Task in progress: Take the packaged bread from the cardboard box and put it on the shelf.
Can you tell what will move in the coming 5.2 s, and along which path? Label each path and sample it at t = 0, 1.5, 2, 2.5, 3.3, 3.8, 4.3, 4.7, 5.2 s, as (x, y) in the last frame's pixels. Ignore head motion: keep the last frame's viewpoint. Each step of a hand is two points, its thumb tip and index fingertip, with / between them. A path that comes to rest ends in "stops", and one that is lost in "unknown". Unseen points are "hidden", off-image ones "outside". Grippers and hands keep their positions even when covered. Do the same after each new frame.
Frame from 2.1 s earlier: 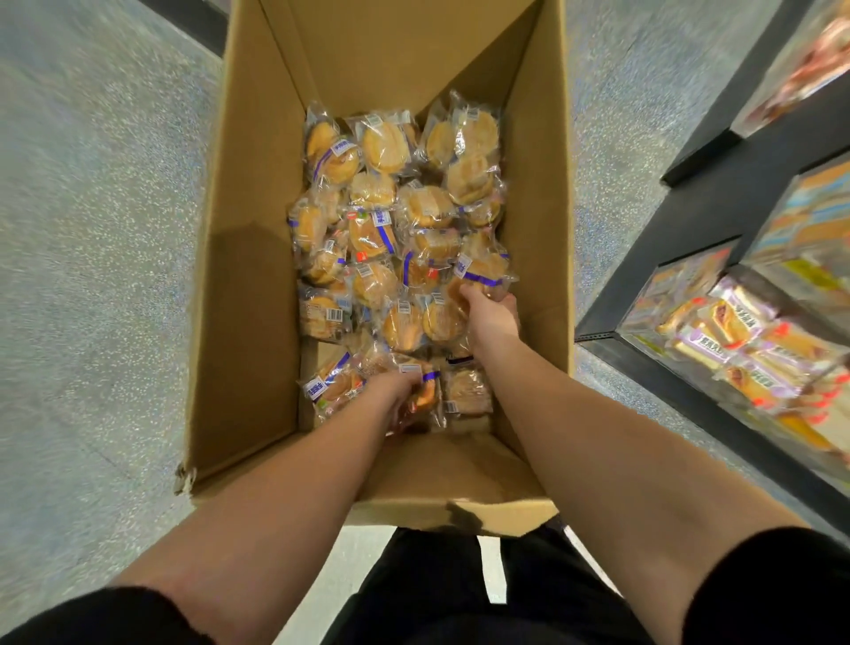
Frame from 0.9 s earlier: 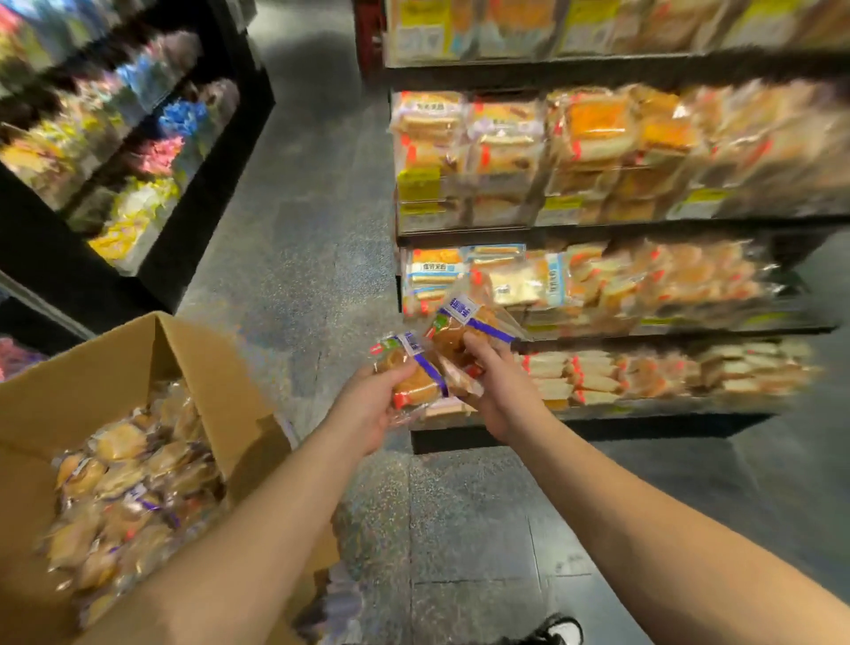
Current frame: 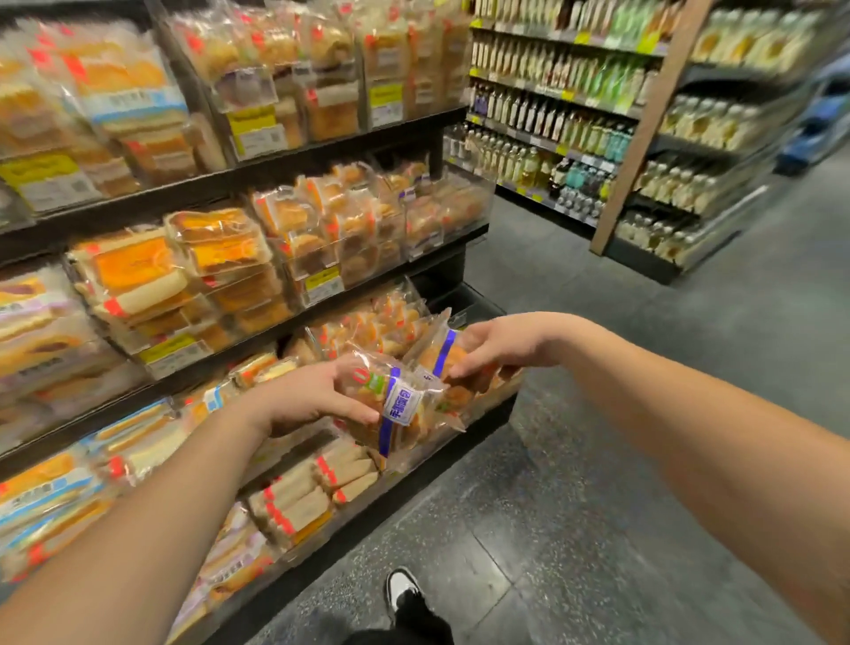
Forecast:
packaged bread with blue stripe: (392, 403) (424, 146) (422, 173) (414, 193) (414, 189) (415, 188) (416, 187) (416, 187) hidden
packaged bread with blue stripe: (449, 359) (469, 142) (448, 159) (427, 175) (424, 182) (425, 182) (439, 169) (439, 169) hidden
left hand: (387, 419)/(386, 383) (431, 147)/(413, 129) (424, 182)/(415, 167) (415, 198)/(406, 186) (402, 185)/(405, 175) (409, 188)/(403, 172) (403, 172)/(389, 169) (333, 320)/(317, 325) outside
right hand: (445, 379)/(447, 375) (474, 141)/(470, 130) (459, 155)/(447, 144) (436, 166)/(422, 158) (428, 171)/(418, 154) (447, 184)/(431, 180) (447, 156)/(444, 157) (382, 269)/(369, 268) (238, 542)/(222, 536)

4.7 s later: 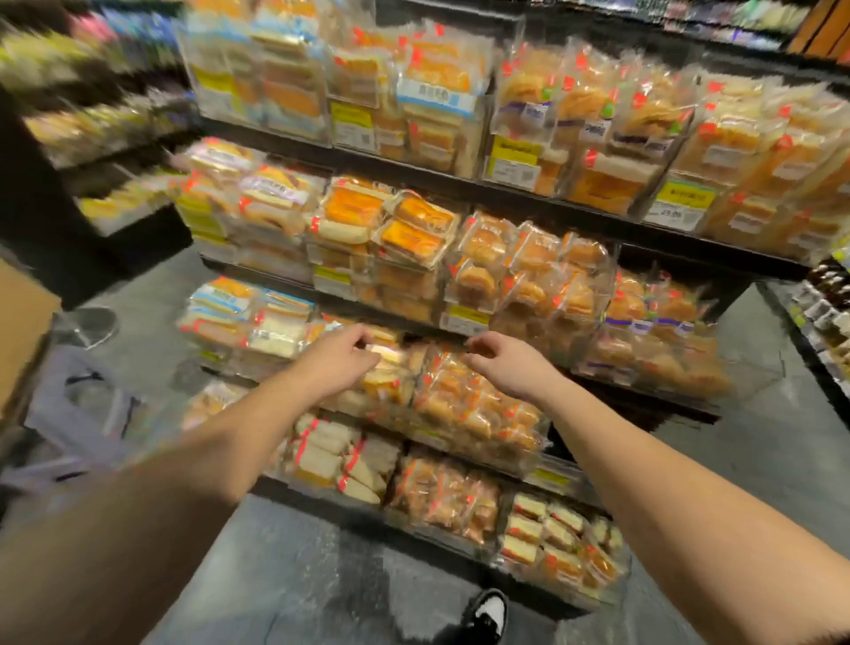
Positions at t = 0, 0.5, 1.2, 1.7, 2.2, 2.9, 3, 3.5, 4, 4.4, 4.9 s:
packaged bread with blue stripe: hidden hidden hidden outside outside outside outside outside outside outside (87, 450)
packaged bread with blue stripe: hidden hidden hidden outside outside outside outside outside outside outside (124, 474)
left hand: (380, 355)/(372, 347) (61, 480)/(54, 483) outside outside outside outside outside outside outside outside (68, 445)/(121, 444)
right hand: (465, 352)/(466, 341) (173, 436)/(184, 422) outside outside outside outside outside outside outside outside (121, 493)/(146, 475)

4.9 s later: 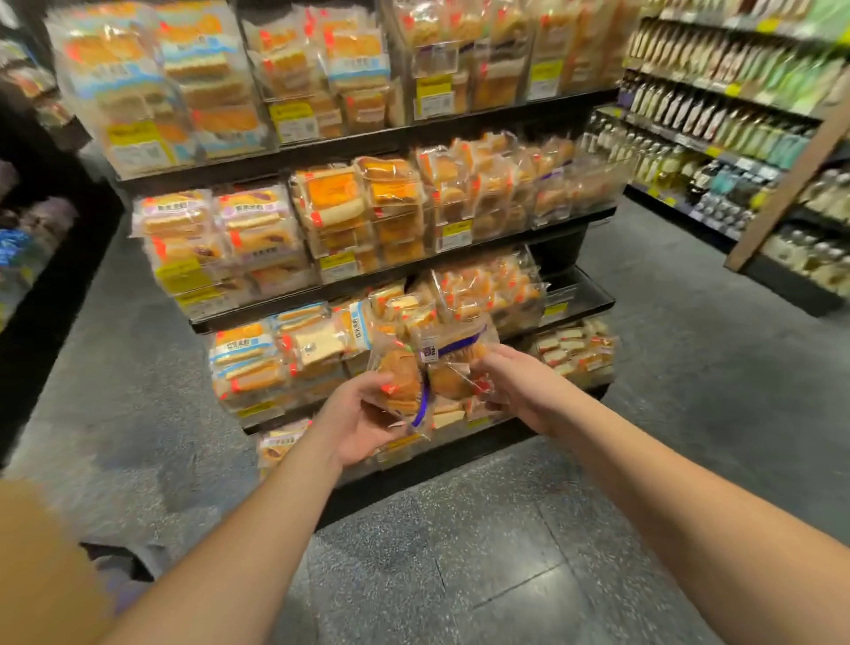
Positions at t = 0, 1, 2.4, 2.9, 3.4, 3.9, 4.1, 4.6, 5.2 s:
packaged bread with blue stripe: (401, 384) (568, 217) (604, 125) (573, 141) (561, 168) stops
packaged bread with blue stripe: (456, 362) (633, 215) (644, 107) (617, 117) (604, 134) (592, 149) stops
left hand: (398, 380)/(406, 377) (572, 210)/(569, 222) (616, 119)/(598, 126) (581, 141)/(574, 126) (564, 172)/(559, 158) (559, 170)/(562, 163) (558, 171)/(561, 162) (565, 166)/(561, 158) (558, 138)/(548, 134)
right hand: (468, 367)/(458, 362) (648, 218)/(650, 220) (638, 122)/(637, 121) (615, 124)/(603, 114) (603, 143)/(590, 133) (584, 154)/(571, 147) (580, 159)/(567, 152) (583, 157)/(569, 140) (586, 113)/(578, 106)

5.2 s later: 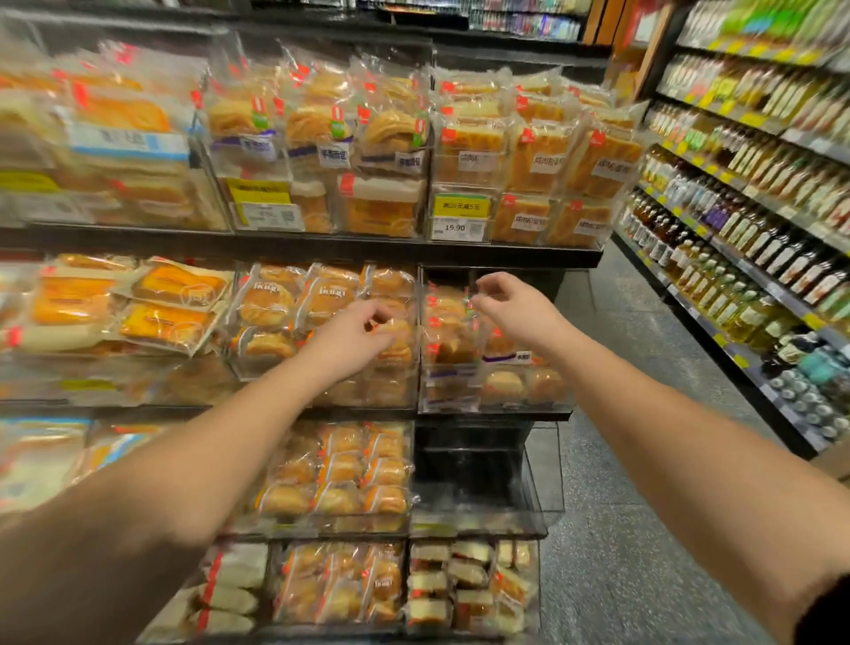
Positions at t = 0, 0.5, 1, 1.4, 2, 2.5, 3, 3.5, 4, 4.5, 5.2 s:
left hand: (399, 328)/(397, 313) outside outside outside outside outside outside outside outside outside outside
right hand: (472, 296)/(477, 275) (29, 549)/(66, 511) outside outside outside outside outside outside outside outside outside

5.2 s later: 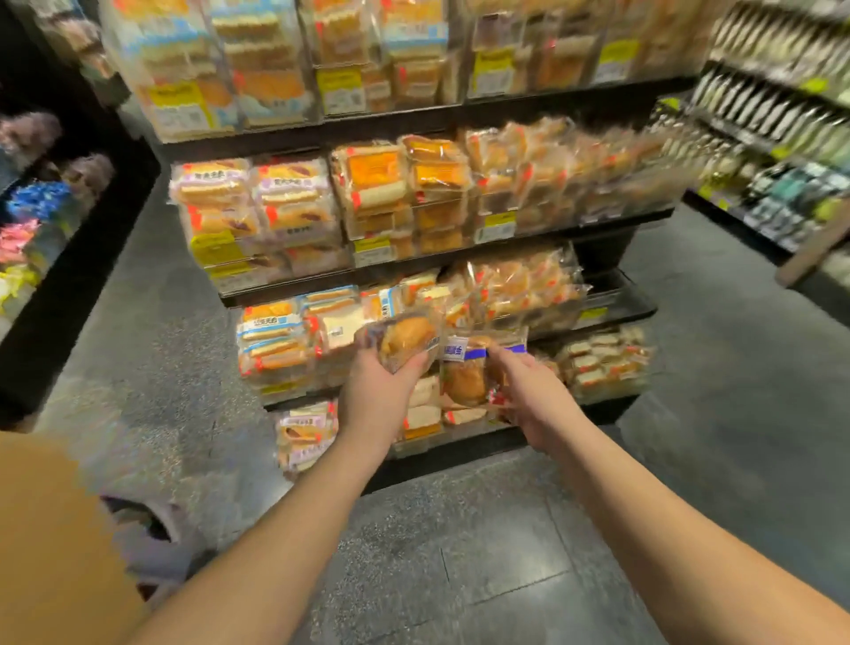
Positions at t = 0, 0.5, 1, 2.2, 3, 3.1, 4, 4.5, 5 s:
packaged bread with blue stripe: (406, 339) (633, 312) (665, 231) (722, 130) (684, 117) (682, 119) (673, 133) (663, 155) (659, 155)
packaged bread with blue stripe: (478, 371) (667, 327) (703, 228) (715, 129) (691, 110) (683, 111) (693, 108) (693, 114) (684, 118)
left hand: (424, 347)/(399, 335) (630, 273)/(628, 282) (664, 230)/(657, 232) (739, 125)/(714, 130) (679, 125)/(686, 99) (673, 123)/(686, 99) (675, 144)/(672, 117) (669, 156)/(658, 148) (667, 158)/(654, 144)
right hand: (489, 342)/(478, 355) (670, 300)/(654, 309) (703, 205)/(686, 219) (719, 130)/(700, 132) (699, 111)/(701, 114) (692, 114)/(693, 113) (696, 113)/(701, 109) (695, 118)/(700, 112) (696, 123)/(695, 114)

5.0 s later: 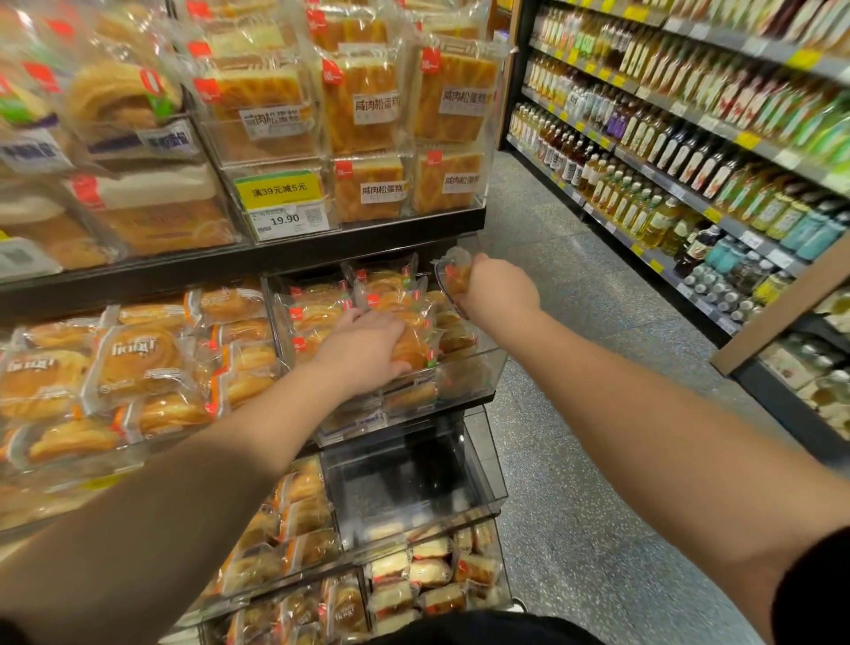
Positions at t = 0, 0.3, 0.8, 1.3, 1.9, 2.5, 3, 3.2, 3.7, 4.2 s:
packaged bread with blue stripe: (458, 278) (432, 274) (425, 277) (432, 275) (429, 270) (428, 267) (428, 270) (428, 270) (428, 270) hidden
left hand: (415, 363)/(409, 322) (413, 363)/(407, 326) (400, 356)/(396, 312) (402, 355)/(396, 307) (401, 353)/(395, 308) (400, 359)/(390, 317) (374, 344)/(361, 300) (307, 366)/(296, 328) outside outside
right hand: (476, 289)/(481, 268) (459, 279)/(450, 258) (445, 279)/(429, 256) (463, 308)/(427, 264) (447, 298)/(435, 257) (459, 305)/(433, 261) (472, 325)/(475, 309) (433, 365)/(443, 340) outside outside

